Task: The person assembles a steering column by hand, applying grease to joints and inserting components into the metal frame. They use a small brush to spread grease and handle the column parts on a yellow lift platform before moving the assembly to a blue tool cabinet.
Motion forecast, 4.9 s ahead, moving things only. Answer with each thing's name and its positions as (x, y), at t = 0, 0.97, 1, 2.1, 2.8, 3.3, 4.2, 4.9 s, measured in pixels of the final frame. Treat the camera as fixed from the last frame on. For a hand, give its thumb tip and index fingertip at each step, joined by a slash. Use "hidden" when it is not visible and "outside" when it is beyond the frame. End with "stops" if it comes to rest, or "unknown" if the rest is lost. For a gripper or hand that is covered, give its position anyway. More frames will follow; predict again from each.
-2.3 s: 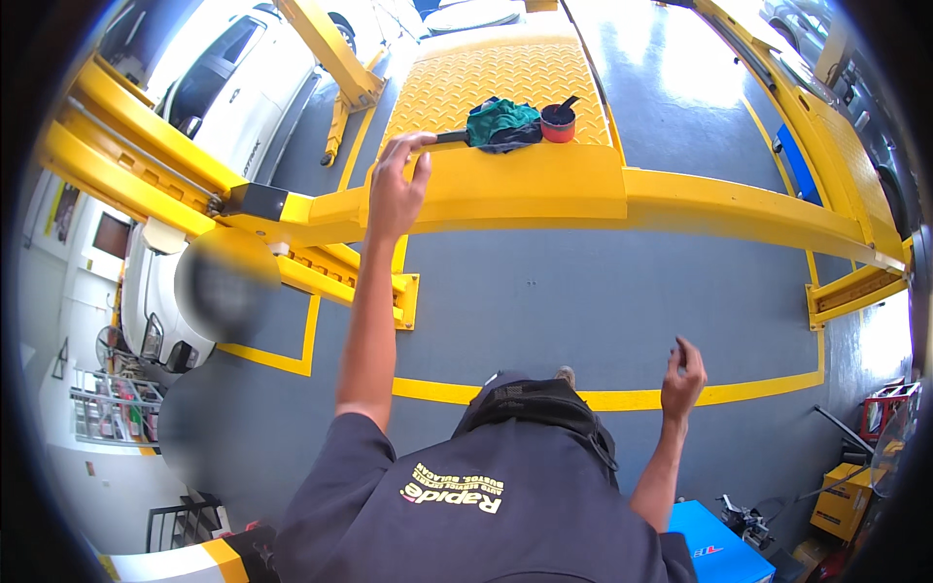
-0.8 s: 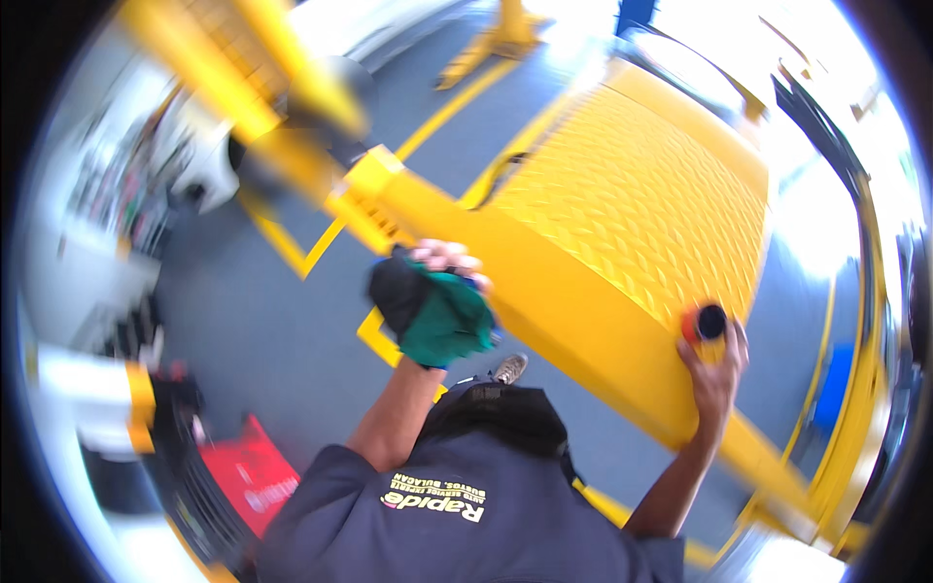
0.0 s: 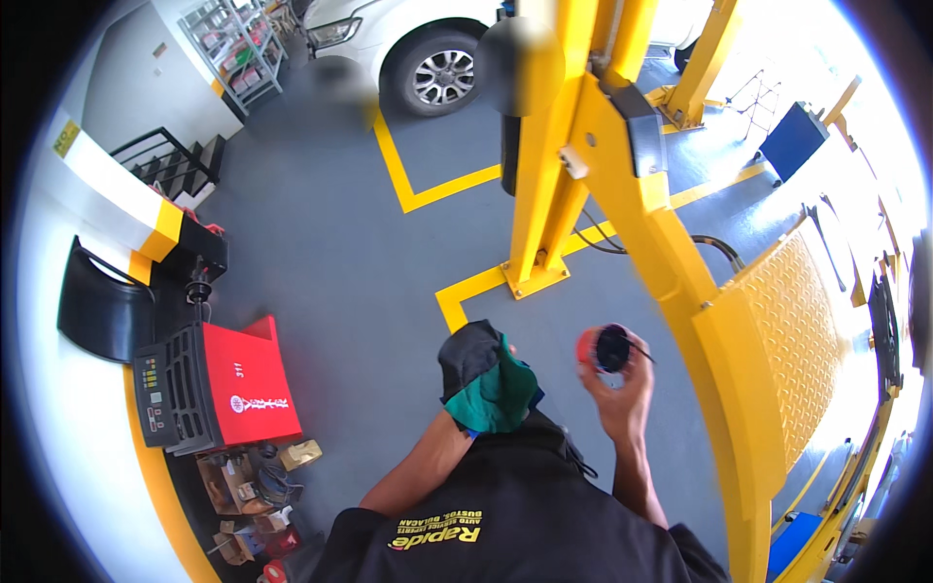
red grease cup with small brush: (605, 348) (351, 122) (352, 114) (473, 20) (580, 18) (647, 26) (729, 55) (772, 92)
green, black and blue rag: (487, 379) (330, 171) (330, 166) (445, 52) (551, 45) (629, 35) (705, 55) (749, 68)
dark gray rolled sandpaper: hidden hidden hidden hidden hidden (640, 29) (706, 51) (748, 62)
left hand: (521, 359)/(509, 348) (351, 159)/(348, 151) (351, 152)/(348, 145) (447, 41)/(457, 49) (552, 36)/(560, 41) (641, 28)/(643, 32) (705, 48)/(709, 54) (751, 63)/(751, 66)
right hand: (579, 366)/(612, 333) (341, 139)/(363, 119) (340, 129)/(362, 110) (462, 20)/(481, 19) (570, 14)/(584, 19) (637, 20)/(651, 28) (723, 51)/(731, 56) (769, 86)/(774, 93)

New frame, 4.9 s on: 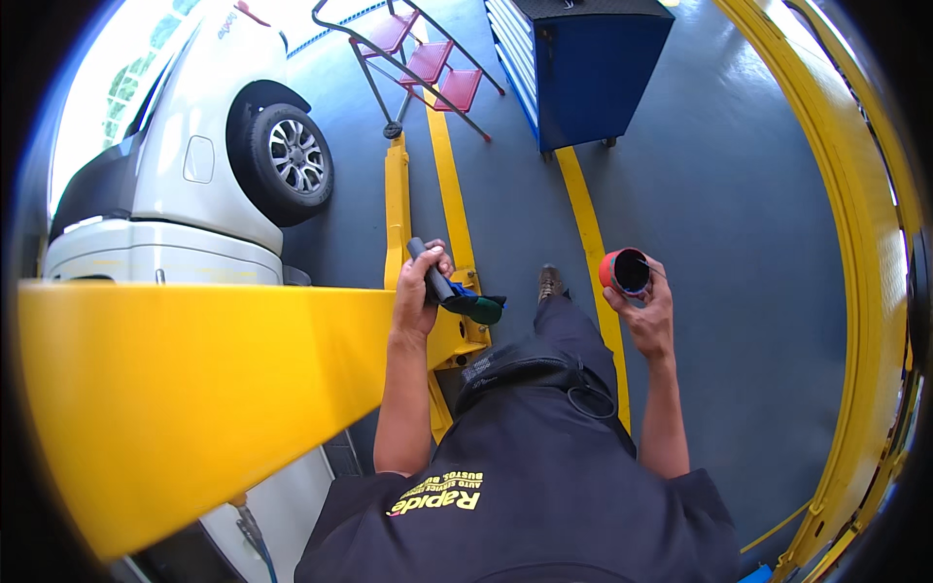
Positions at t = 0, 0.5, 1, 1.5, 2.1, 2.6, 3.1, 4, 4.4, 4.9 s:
red grease cup with small brush: (624, 273) (521, 92) (492, 62) (501, 51) (495, 50) (505, 83) (511, 83) (508, 105) (504, 104) (500, 103)
green, black and blue rag: (475, 306) (396, 151) (462, 83) (519, 80) (490, 90) (467, 91) (443, 81) (474, 85) (471, 86) (470, 74)
dark gray rolled sandpaper: (430, 271) (367, 135) (462, 65) (514, 68) (492, 80) (470, 85) (464, 78) (507, 84) (504, 76) (494, 62)
blue tool cabinet drawer: (513, 80) (513, 80) (513, 80) (513, 73) (500, 79) (478, 88) stops
left hand: (435, 246)/(442, 243) (372, 120)/(376, 120) (469, 62)/(476, 69) (521, 61)/(521, 71) (502, 72)/(497, 83) (481, 78)/(476, 90) (475, 75)/(467, 80) (503, 81)/(505, 90) (506, 70)/(509, 81) (497, 54)/(501, 67)
right hand: (607, 290)/(627, 259) (512, 109)/(527, 93) (488, 80)/(507, 68) (496, 69)/(515, 58) (490, 63)/(507, 57) (501, 97)/(517, 89) (504, 97)/(523, 91) (517, 122)/(513, 107) (512, 118)/(507, 118) (509, 104)/(513, 92)

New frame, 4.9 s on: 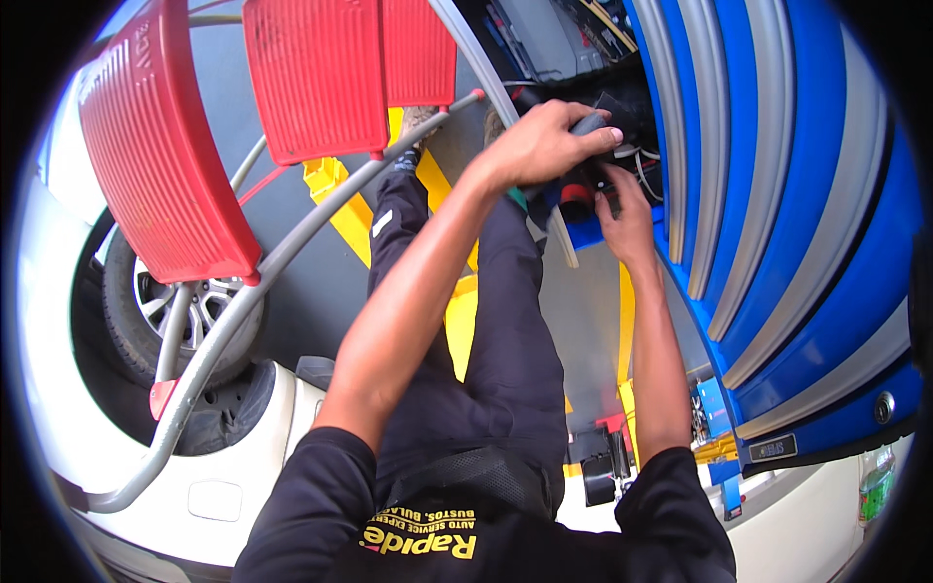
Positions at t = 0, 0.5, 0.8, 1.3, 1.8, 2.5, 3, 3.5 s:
green, black and blue rag: (528, 201) (571, 238) (533, 177) (462, 131) (464, 142) (566, 162) (190, 424) (68, 444)
dark gray rolled sandpaper: (589, 127) (567, 92) (520, 0) hidden hidden hidden hidden hidden
step ladder with red steps: (316, 79) (316, 79) (316, 79) (316, 79) (316, 79) (316, 79) (338, 60) (282, 64)
left hand: (617, 138)/(598, 126) (616, 103)/(597, 80) (464, 37)/(504, 41) (415, 16)/(463, 37) (452, 79)/(448, 82) (559, 94)/(559, 127) (144, 451)/(147, 400) unknown
right hand: (596, 206)/(602, 158) (547, 119)/(599, 49) (527, 23)/(528, 6) (464, 81)/(472, 69) (540, 54)/(539, 51) (572, 151)/(582, 137) (355, 146)/(388, 94) (246, 58)/(277, 50)

